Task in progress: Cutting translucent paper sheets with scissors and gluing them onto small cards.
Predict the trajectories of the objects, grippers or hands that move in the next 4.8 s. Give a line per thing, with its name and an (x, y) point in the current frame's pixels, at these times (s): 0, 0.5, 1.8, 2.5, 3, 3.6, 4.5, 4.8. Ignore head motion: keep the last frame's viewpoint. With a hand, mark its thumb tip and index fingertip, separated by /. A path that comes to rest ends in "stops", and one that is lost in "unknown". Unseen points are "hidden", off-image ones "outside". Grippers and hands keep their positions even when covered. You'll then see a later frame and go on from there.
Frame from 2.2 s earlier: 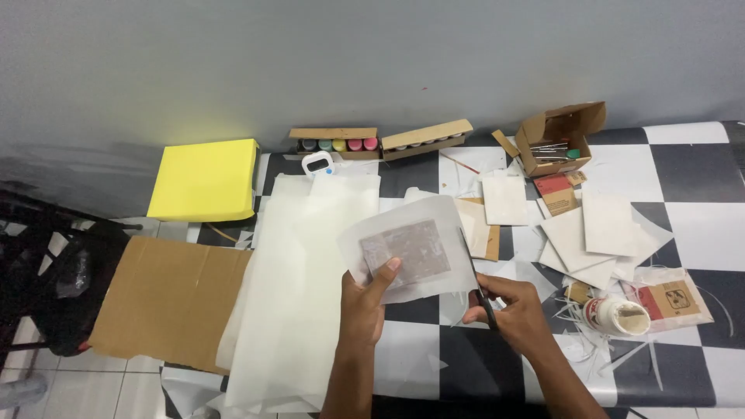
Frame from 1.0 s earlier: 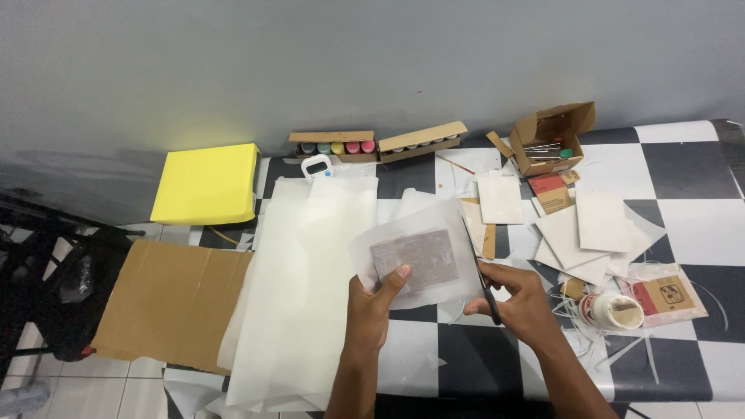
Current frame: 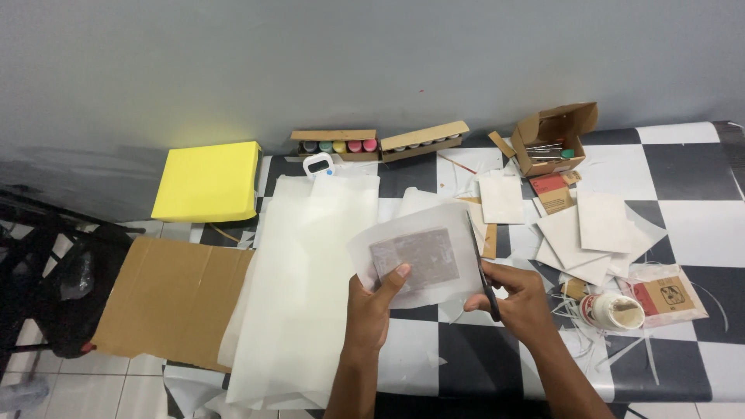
translucent paper with glued brown card: (414, 260) (418, 262) (426, 263) (435, 285) (429, 280) (397, 254) (381, 243) (380, 244)
black-handled scissors: (482, 270) (482, 260) (500, 248) (484, 249) (482, 242) (495, 253) (458, 289) (457, 288)
left hand: (408, 267)/(404, 246) (412, 268)/(410, 247) (423, 273)/(409, 249) (431, 281)/(434, 268) (424, 277)/(429, 261) (392, 245)/(391, 243) (374, 244)/(365, 222) (372, 245)/(365, 225)
right hand: (465, 307)/(466, 268) (466, 298)/(467, 251) (460, 267)/(467, 246) (460, 271)/(464, 249) (454, 264)/(459, 243) (471, 284)/(471, 248) (445, 323)/(440, 295) (446, 321)/(440, 294)

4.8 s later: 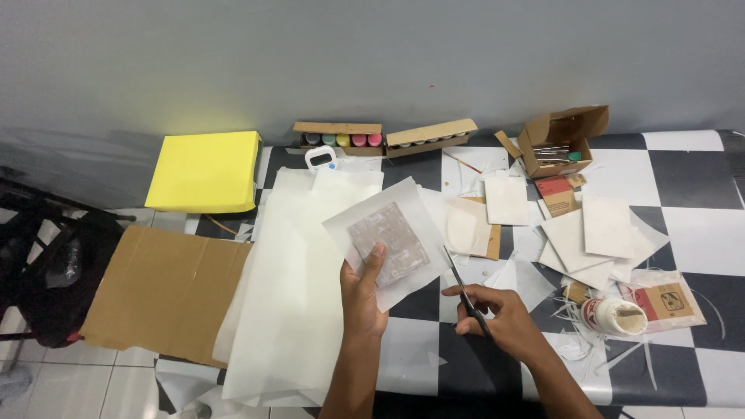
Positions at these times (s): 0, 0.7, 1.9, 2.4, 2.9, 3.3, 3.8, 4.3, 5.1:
translucent paper with glued brown card: (388, 244) (387, 247) (392, 251) (395, 251) (404, 257) (403, 256) (407, 259) (408, 261) (416, 269)
black-handled scissors: (462, 291) (464, 292) (466, 286) (467, 284) (470, 279) (469, 278) (472, 278) stops
left hand: (381, 246)/(372, 224) (380, 248)/(370, 225) (385, 253)/(377, 229) (388, 254)/(381, 231) (397, 257)/(391, 236) (397, 256)/(391, 235) (400, 259)/(392, 237) (401, 263)/(393, 240) (408, 271)/(403, 248)
right hand: (452, 325)/(444, 296) (455, 329)/(450, 296) (452, 323)/(449, 289) (453, 321)/(475, 317) (451, 316)/(473, 312) (454, 312)/(475, 310) (457, 317)/(475, 309) (459, 313)/(456, 289) (459, 315)/(452, 280)

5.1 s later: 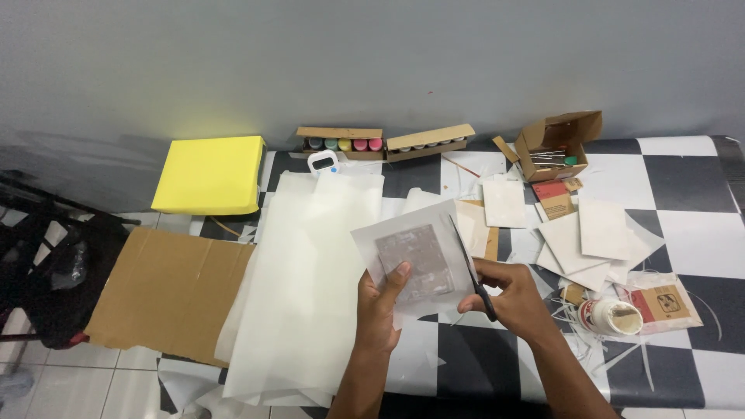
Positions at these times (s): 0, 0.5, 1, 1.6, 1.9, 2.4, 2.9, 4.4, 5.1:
translucent paper with glued brown card: (414, 263) (413, 263) (417, 265) (417, 264) (416, 263) (416, 261) (407, 250) (395, 235) (397, 239)
black-handled scissors: (471, 269) (470, 265) (471, 262) (470, 256) (470, 253) (469, 249) (474, 251) (481, 286) (478, 286)
left hand: (406, 264)/(403, 243) (404, 265)/(402, 244) (409, 266)/(405, 245) (409, 265)/(405, 245) (410, 264)/(405, 244) (410, 261)/(405, 238) (400, 253)/(390, 234) (388, 242)/(386, 223) (390, 246)/(389, 226)
right hand: (456, 308)/(450, 275) (455, 305)/(453, 278) (456, 301)/(451, 269) (454, 296)/(449, 265) (453, 293)/(449, 260) (450, 285)/(451, 270) (439, 273)/(446, 251) (464, 322)/(457, 280) (460, 321)/(454, 280)

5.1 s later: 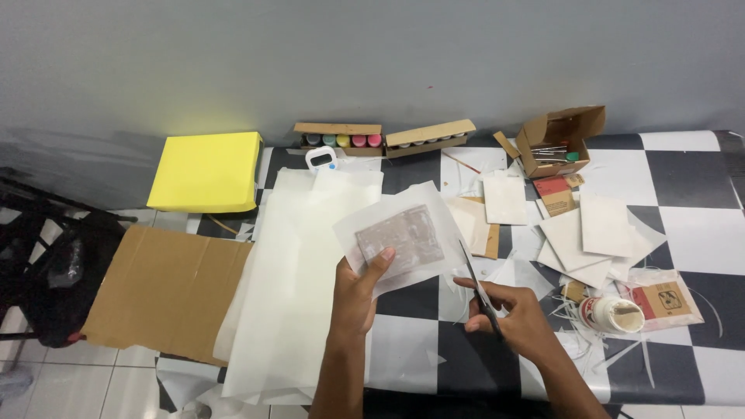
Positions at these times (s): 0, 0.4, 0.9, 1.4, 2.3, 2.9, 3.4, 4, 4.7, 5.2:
translucent paper with glued brown card: (398, 241) (395, 242) (393, 243) (399, 245) (402, 249) (400, 247) (406, 250) (414, 260) (413, 264) (417, 267)
black-handled scissors: (480, 287) (478, 286) (476, 284) (479, 283) (477, 274) (475, 270) (479, 272) (483, 269) stops
left hand: (391, 249)/(390, 228) (388, 250)/(382, 225) (385, 251)/(380, 225) (391, 254)/(386, 228) (393, 258)/(391, 235) (392, 254)/(383, 229) (396, 258)/(393, 234) (406, 268)/(404, 244) (403, 272)/(399, 241) (407, 275)/(406, 251)
right hand: (461, 323)/(455, 281) (459, 322)/(455, 281) (462, 322)/(457, 282) (464, 322)/(456, 279) (458, 311)/(479, 307) (459, 306)/(482, 306) (462, 312)/(486, 306) (469, 307)/(466, 286) (467, 311)/(472, 301) (467, 308)/(468, 293)

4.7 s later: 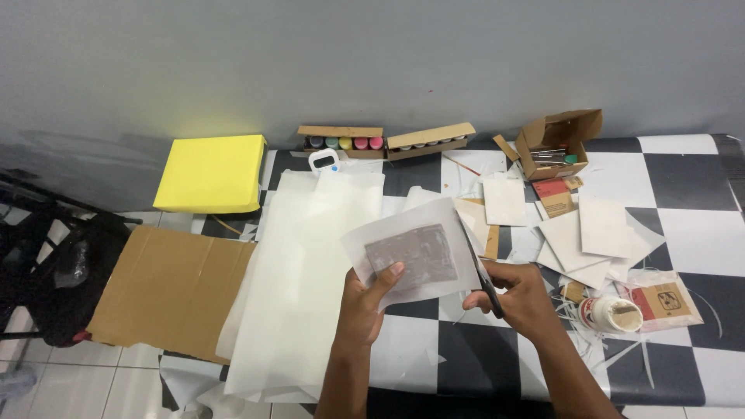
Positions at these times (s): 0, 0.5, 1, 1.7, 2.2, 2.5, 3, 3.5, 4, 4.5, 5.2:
translucent paper with glued brown card: (411, 257) (415, 260) (412, 258) (413, 261) (388, 241) (387, 236) (368, 242) (383, 252) (423, 259) (426, 268) (396, 249)
black-handled scissors: (480, 267) (481, 263) (479, 259) (477, 258) (477, 272) (491, 268) (470, 266) (471, 286) (519, 259) (511, 259) (475, 302)
left hand: (401, 264)/(397, 236) (405, 268)/(404, 245) (402, 267)/(402, 243) (402, 267)/(400, 244) (380, 250)/(374, 230) (381, 243)/(372, 226) (367, 251)/(358, 237) (381, 259)/(371, 247) (418, 267)/(414, 251) (416, 272)/(416, 252) (389, 256)/(388, 238)
right hand: (463, 303)/(469, 295) (463, 300)/(465, 287) (460, 299)/(464, 290) (462, 298)/(466, 287) (460, 316)/(458, 280) (457, 293)/(469, 255) (454, 292)/(461, 269) (458, 313)/(460, 288) (478, 281)/(490, 257) (478, 281)/(483, 267) (461, 338)/(456, 304)

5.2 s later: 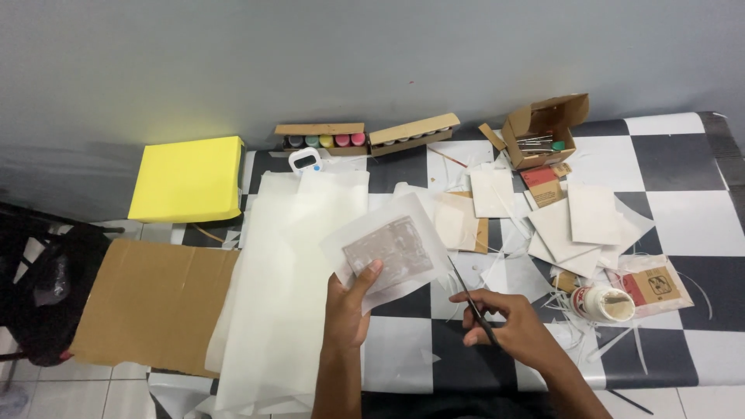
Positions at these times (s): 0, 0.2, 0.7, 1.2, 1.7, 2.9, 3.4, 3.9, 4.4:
translucent paper with glued brown card: (387, 254) (388, 255) (386, 253) (385, 254) (388, 257) (390, 261) (392, 261) (400, 266) (398, 263)
black-handled scissors: (470, 301) (469, 298) (468, 297) (467, 296) (466, 292) (465, 285) (466, 283) (467, 276) (465, 273)
left hand: (379, 263)/(378, 242) (381, 263)/(380, 243) (379, 263)/(378, 245) (377, 263)/(373, 239) (378, 266)/(371, 237) (381, 270)/(379, 246) (382, 269)/(379, 244) (391, 272)/(386, 245) (388, 271)/(382, 245)
right hand: (459, 340)/(451, 305) (457, 337)/(450, 302) (459, 334)/(449, 300) (456, 332)/(449, 298) (454, 333)/(446, 296) (452, 325)/(448, 288) (453, 325)/(451, 289) (450, 317)/(463, 304) (449, 311)/(455, 296)

